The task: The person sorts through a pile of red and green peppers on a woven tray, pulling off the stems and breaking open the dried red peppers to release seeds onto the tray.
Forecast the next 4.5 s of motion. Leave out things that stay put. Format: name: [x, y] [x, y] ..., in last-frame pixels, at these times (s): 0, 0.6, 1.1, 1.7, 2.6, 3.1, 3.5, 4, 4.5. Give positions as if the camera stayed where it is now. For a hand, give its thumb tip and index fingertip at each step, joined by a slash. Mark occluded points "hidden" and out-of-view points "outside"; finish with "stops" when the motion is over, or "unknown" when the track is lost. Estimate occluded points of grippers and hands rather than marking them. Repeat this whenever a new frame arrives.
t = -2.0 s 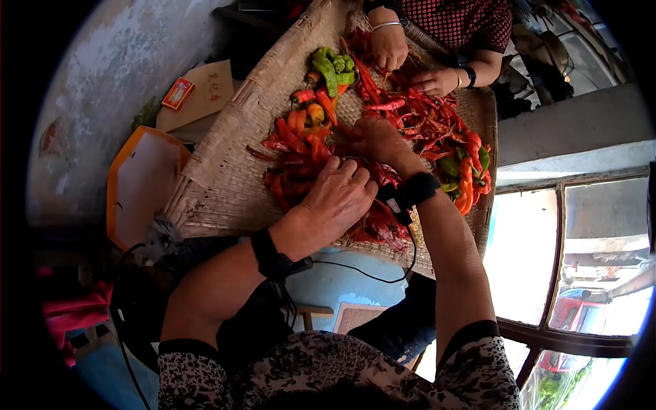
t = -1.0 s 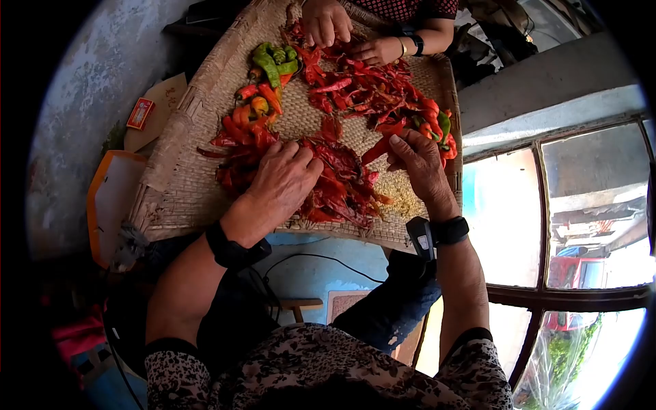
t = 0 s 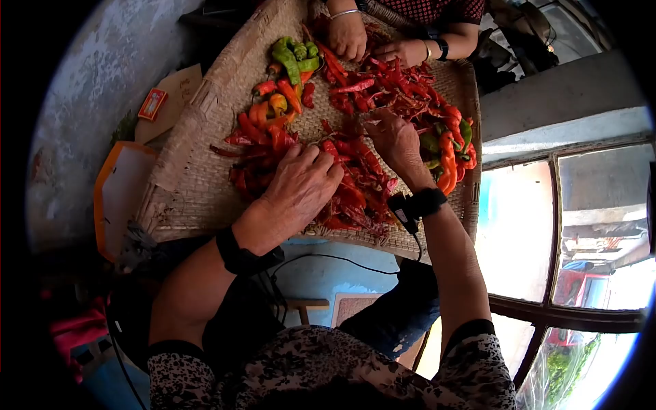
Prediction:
dark red dried pepper: hidden [365, 138] [387, 173] hidden hidden hidden hidden hidden hidden
right hand: [366, 123]/[375, 114] [378, 124]/[383, 120] [400, 183]/[412, 151] [373, 146]/[377, 141] [338, 136]/[343, 127] [349, 111]/[341, 92] [316, 111]/[309, 107] [405, 79]/[409, 63] [370, 143]/[366, 130]

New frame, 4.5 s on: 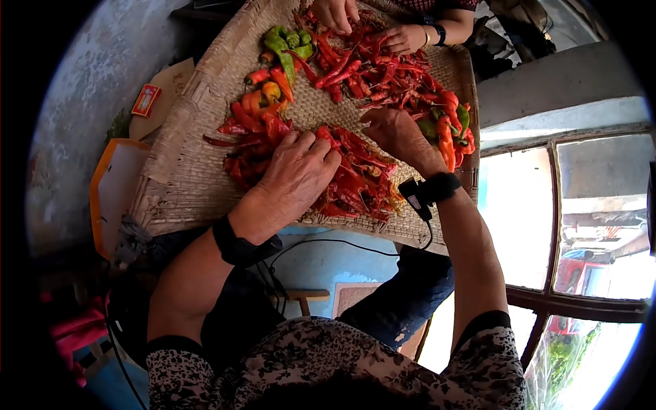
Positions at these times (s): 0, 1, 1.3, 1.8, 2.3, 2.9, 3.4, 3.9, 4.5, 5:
thin dried red pepper: hidden hidden hidden hidden hidden hidden [369, 152] [409, 71] hidden hidden
right hand: [366, 128]/[362, 116] [364, 135]/[365, 129] [384, 104]/[385, 97] [354, 140]/[356, 136] [395, 108]/[394, 112] [361, 122]/[362, 110] [378, 157]/[377, 148] [411, 106]/[415, 98] [388, 137]/[391, 133] [375, 157]/[372, 148]

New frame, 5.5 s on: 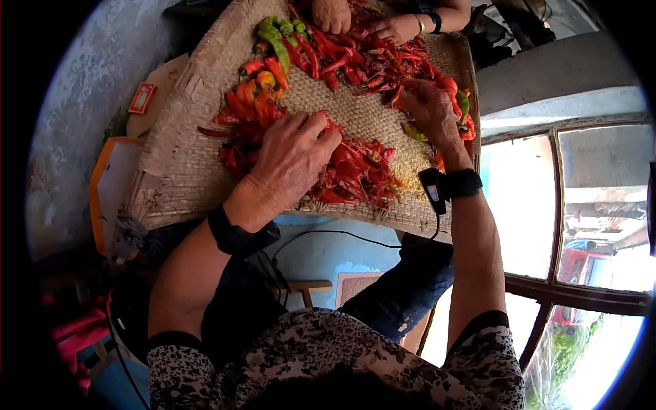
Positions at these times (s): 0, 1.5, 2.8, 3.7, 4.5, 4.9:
long wrinkled dried red pepper: hidden [359, 143] [396, 112] [369, 93] hidden hidden
orange-red dried pepper: hidden hidden hidden hidden [365, 72] [345, 53]
left hand: [320, 141]/[323, 138] [328, 144]/[327, 143] [325, 150]/[329, 145] [323, 148]/[326, 147] [376, 83]/[366, 89] [336, 109]/[328, 99]
right hand: [400, 91]/[403, 82] [364, 146]/[363, 137] [425, 113]/[427, 103] [413, 79]/[423, 60] [410, 178]/[408, 166] [443, 168]/[445, 159]

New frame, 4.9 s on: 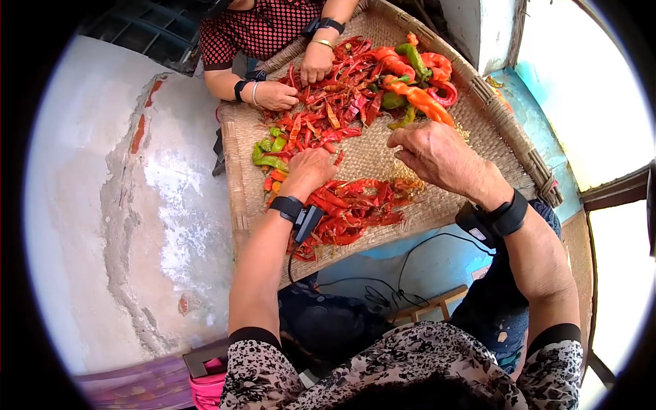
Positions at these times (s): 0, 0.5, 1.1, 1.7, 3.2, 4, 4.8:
pointed red pepper: hidden [339, 172] [339, 172] [366, 164] [278, 126] hidden hidden
left hand: [330, 166]/[319, 165] [323, 149]/[320, 152] [318, 126]/[315, 115] [353, 158]/[353, 147] [279, 137]/[271, 136] [339, 173]/[335, 164] [309, 179]/[306, 179]
right hand: [403, 151]/[398, 141] [408, 148]/[414, 146] [410, 151]/[415, 148] [415, 153]/[419, 152] [416, 159]/[421, 158] stops

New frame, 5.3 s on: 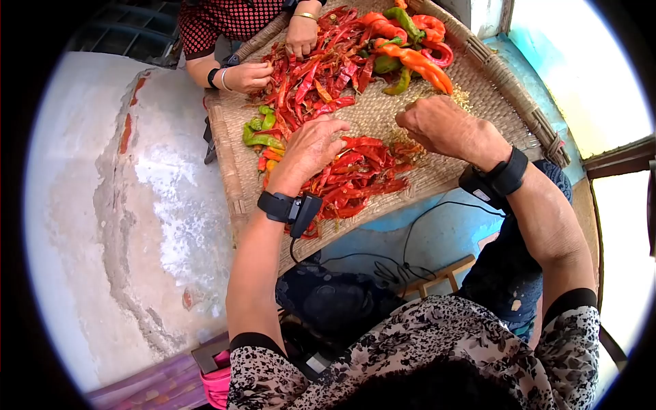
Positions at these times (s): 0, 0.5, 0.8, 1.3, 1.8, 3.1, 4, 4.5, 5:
left hand: [341, 138]/[341, 125] [289, 101]/[283, 91] [344, 143]/[351, 130] [291, 106]/[285, 99] [324, 148]/[317, 146] [403, 149]/[402, 138] [389, 155]/[386, 138] [314, 91]/[303, 71] [399, 146]/[403, 139]

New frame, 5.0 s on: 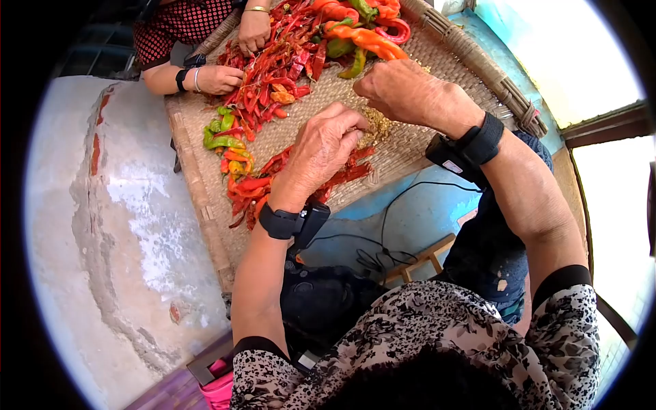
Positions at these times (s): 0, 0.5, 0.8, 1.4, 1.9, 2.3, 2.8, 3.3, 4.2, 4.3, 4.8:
pile of dried red peppers: [305, 176] [305, 176] [305, 176] [298, 180] [301, 150] [310, 145] [304, 149] stops
small red chili: hidden [342, 133] [333, 114] [274, 133] [274, 133] hidden hidden hidden hidden hidden hidden
shriveled red pepper: hidden hidden hidden hidden [244, 234] [244, 234] [271, 219] [211, 177] hidden hidden hidden
left hand: [356, 131]/[360, 124] [328, 134]/[322, 126] [319, 121]/[314, 118] [302, 227]/[257, 171] [338, 160]/[313, 126] [295, 178]/[272, 155] [277, 220]/[272, 214] [229, 183]/[222, 172] [250, 204]/[240, 194] [242, 204]/[228, 195] [204, 145]/[190, 141]
right hand: [378, 94]/[374, 93] [360, 123]/[356, 113] [355, 123]/[358, 115] [354, 119]/[361, 114] [360, 114]/[361, 108] [370, 94]/[369, 86] [363, 103]/[367, 98] stops

